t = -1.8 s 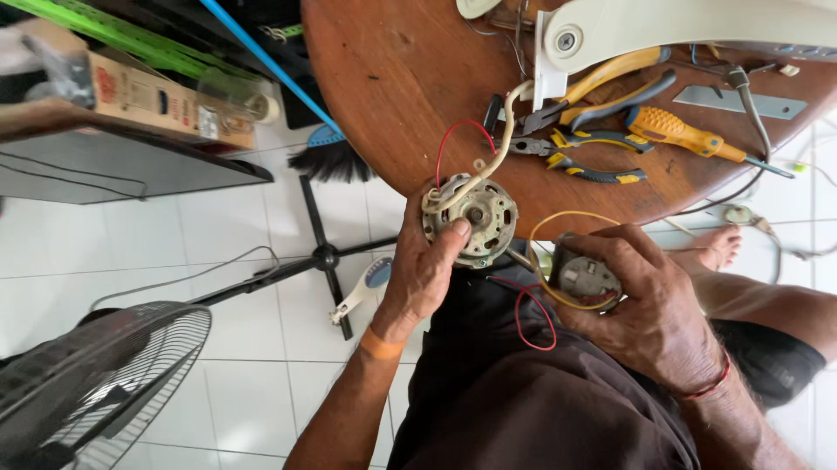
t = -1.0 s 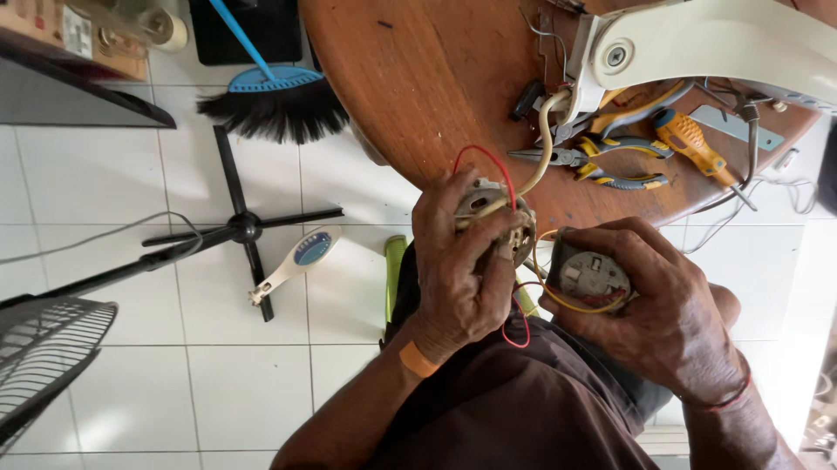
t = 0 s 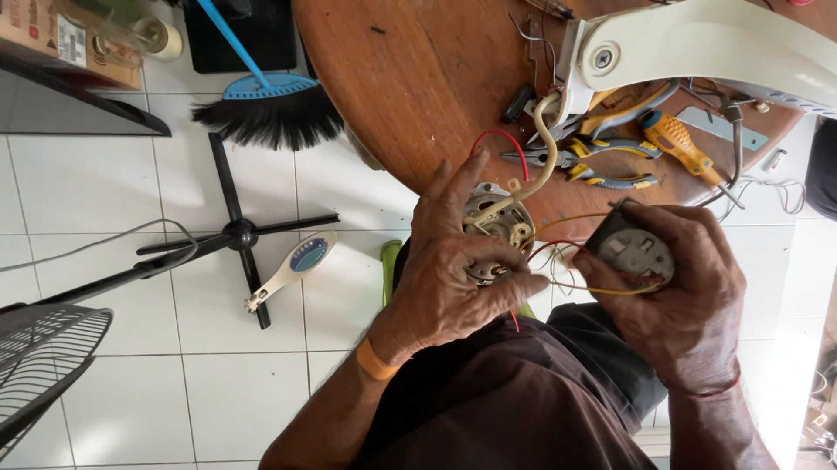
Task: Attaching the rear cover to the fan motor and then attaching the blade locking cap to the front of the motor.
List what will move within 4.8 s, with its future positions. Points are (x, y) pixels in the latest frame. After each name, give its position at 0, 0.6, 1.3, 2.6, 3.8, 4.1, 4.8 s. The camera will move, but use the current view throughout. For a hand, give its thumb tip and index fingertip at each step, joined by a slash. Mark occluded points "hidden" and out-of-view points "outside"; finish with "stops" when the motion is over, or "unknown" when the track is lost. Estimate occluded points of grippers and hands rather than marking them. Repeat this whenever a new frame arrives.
small cylindrical oscillation motor with bracket: (633, 256) (721, 460) (585, 288) (555, 268) stops
yellow-handled screwdriver: (683, 149) (683, 149) (683, 149) (683, 149) (683, 149) (683, 149) (753, 217)
left hand: (542, 284)/(527, 272) (533, 228)/(528, 208) (544, 347)/(516, 183) (511, 243)/(528, 220) (530, 248)/(536, 229) stops
right hand: (577, 260)/(630, 208) outside/(644, 416) (552, 299)/(567, 251) (525, 290)/(538, 235) (576, 337)/(586, 234) (699, 150)/(712, 110) (797, 223)/(768, 205)

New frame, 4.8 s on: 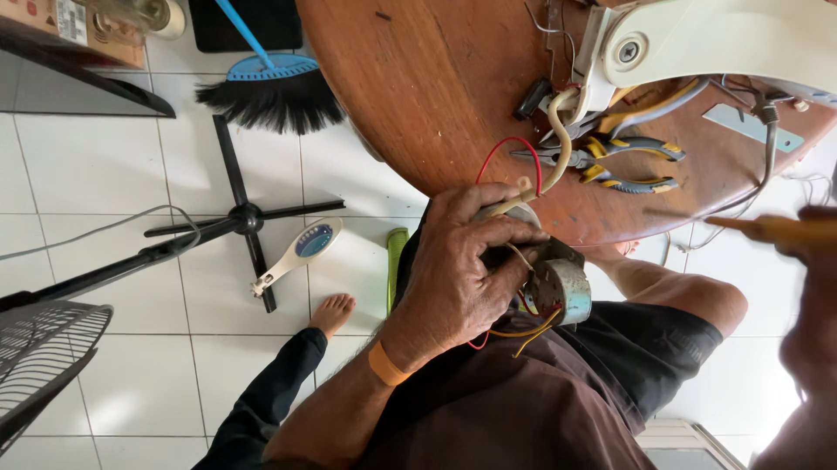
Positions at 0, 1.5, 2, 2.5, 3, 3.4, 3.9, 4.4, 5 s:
small cylindrical oscillation motor with bracket: (560, 287) (559, 291) (559, 291) (560, 291) (551, 295) (550, 297) (542, 302) stops
yellow-handled screwdriver: (782, 231) (683, 323) (691, 304) (687, 317) (656, 311) (639, 317) (620, 314) (598, 301) (602, 299)
left hand: (532, 254)/(542, 235) (525, 258)/(543, 235) (526, 255)/(546, 234) (516, 249)/(544, 233) (506, 253)/(542, 237) (514, 257)/(540, 239) (514, 256)/(540, 241) (520, 253)/(539, 238) (526, 249)/(536, 239)
right hand: (833, 243)/(800, 219) (687, 326)/(696, 292) (740, 343)/(739, 337) (691, 361)/(728, 310) (634, 352)/(684, 279) (627, 393)/(679, 310) (617, 361)/(634, 301) (611, 342)/(617, 311) (636, 348)/(634, 323)

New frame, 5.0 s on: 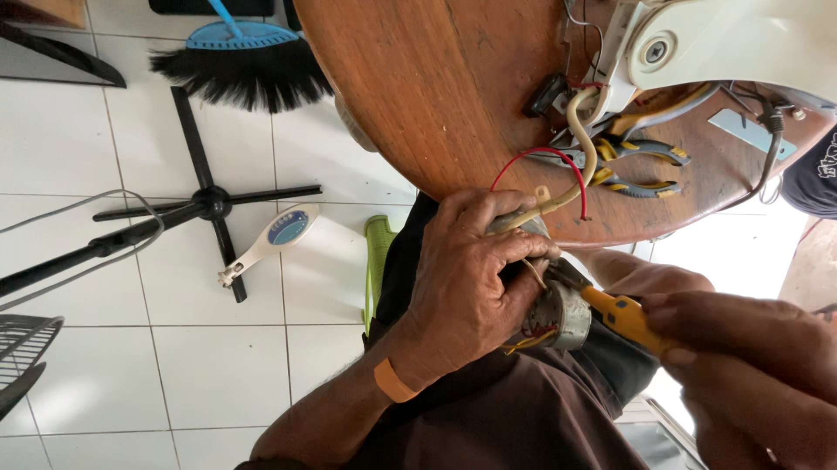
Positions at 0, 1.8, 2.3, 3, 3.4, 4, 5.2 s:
yellow-handled screwdriver: (637, 324) (662, 323) (635, 315) (611, 307) (600, 304) (611, 314) (649, 335)
left hand: (545, 261)/(556, 251) (532, 261)/(555, 246) (529, 258)/(559, 243) (526, 255)/(554, 245) (522, 259)/(550, 247) stops
right hand: (677, 379)/(675, 352) (676, 350)/(691, 322) unknown

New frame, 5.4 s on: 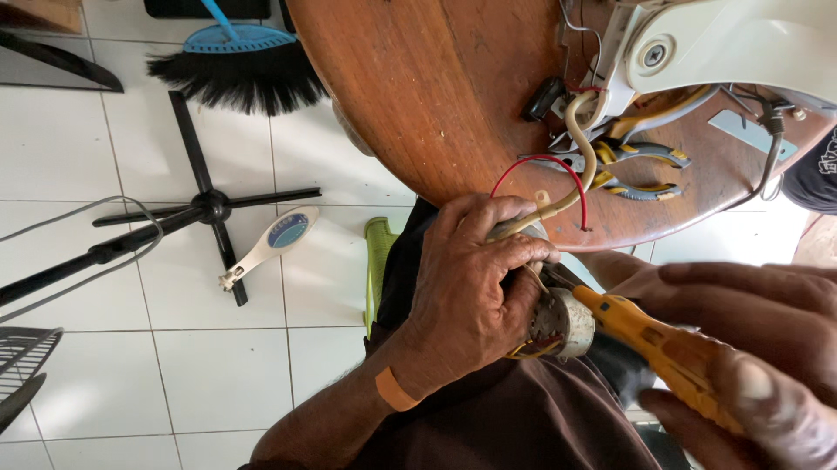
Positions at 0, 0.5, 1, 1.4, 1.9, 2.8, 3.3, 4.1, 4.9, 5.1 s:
round metal fan motor with wires: (522, 256) (526, 256) (525, 254) (522, 253) (526, 255) (526, 256) (517, 273) (525, 258) (523, 251) (524, 245)
small cylindrical oscillation motor with bracket: (564, 322) (569, 323) (567, 322) (563, 320) (563, 322) (564, 322) (581, 329) (596, 319) (579, 305) (579, 304)
yellow-handled screwdriver: (662, 347) (673, 351) (668, 350) (663, 345) (675, 353) (678, 348) (692, 328) (704, 344) (703, 321) (704, 321)
left hand: (528, 267)/(558, 255) (532, 265)/(561, 254) (534, 262)/(560, 252) (535, 261)/(558, 252) (547, 255)/(567, 236) (522, 256)/(567, 217) (549, 347)/(528, 276) (611, 326)/(558, 279) (595, 360)/(598, 346) (575, 338)/(581, 348)
right hand: (653, 388)/(698, 342) (658, 408)/(702, 364) (659, 407)/(735, 376) (653, 403)/(729, 355) (652, 407)/(748, 357) (661, 379)/(736, 361) (694, 363)/(761, 325) (684, 363)/(766, 342) (683, 332)/(750, 296) (691, 350)/(764, 312)

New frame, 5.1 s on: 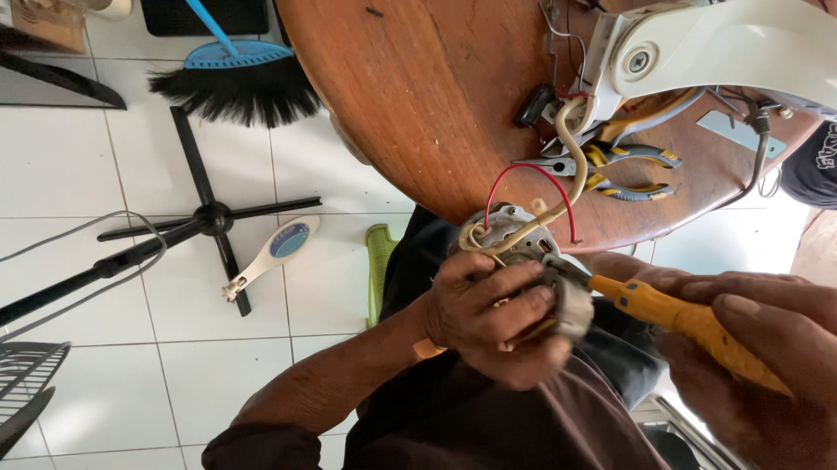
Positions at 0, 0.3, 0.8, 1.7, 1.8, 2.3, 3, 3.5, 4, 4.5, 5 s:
yellow-handled screwdriver: (683, 317) (688, 329) (692, 338) (663, 319) (690, 329) (679, 334) (686, 342) (685, 344) (681, 347) (685, 354) (682, 355)
left hand: (563, 339)/(567, 348) (541, 342)/(549, 347) (551, 343)/(557, 350) (543, 339)/(546, 348) (545, 340)/(554, 347) (548, 349)/(539, 338) (548, 346)/(541, 338) (549, 348)/(539, 341) (549, 349)/(542, 342) (545, 342)/(546, 344) (543, 341)/(544, 344)
right hand: (674, 346)/(736, 306) (681, 361)/(740, 335) (721, 376)/(718, 327) (675, 361)/(721, 305) (683, 370)/(729, 318) (669, 395)/(715, 317) (739, 356)/(704, 322) (673, 395)/(715, 330) (691, 387)/(700, 319) (688, 404)/(690, 326) (702, 382)/(686, 323)

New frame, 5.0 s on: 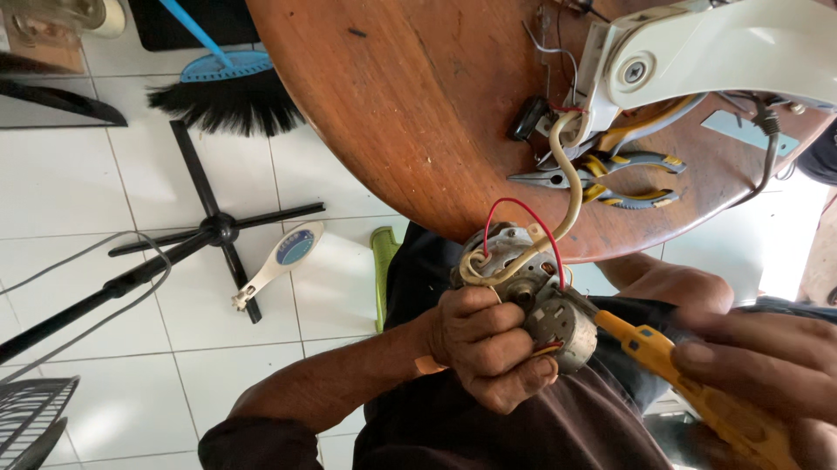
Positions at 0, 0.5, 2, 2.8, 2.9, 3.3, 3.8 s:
round metal fan motor with wires: (509, 270) (506, 272) (522, 276) (518, 285) (516, 285) (512, 273) (511, 270)
yellow-handled screwdriver: (685, 376) (669, 378) (695, 377) (692, 393) (682, 389) (695, 382) (680, 367)
left hand: (542, 364)/(542, 370) (542, 366)/(540, 371) (555, 371)/(538, 364) (554, 372)/(540, 367) (557, 372)/(542, 367) (552, 368)/(543, 370) (545, 365)/(549, 371)
right hand: (706, 405)/(689, 343) (676, 438)/(697, 373) (680, 441)/(731, 403) (632, 427)/(728, 364) (655, 445)/(727, 354) (698, 413)/(786, 393) (706, 428)/(763, 404)

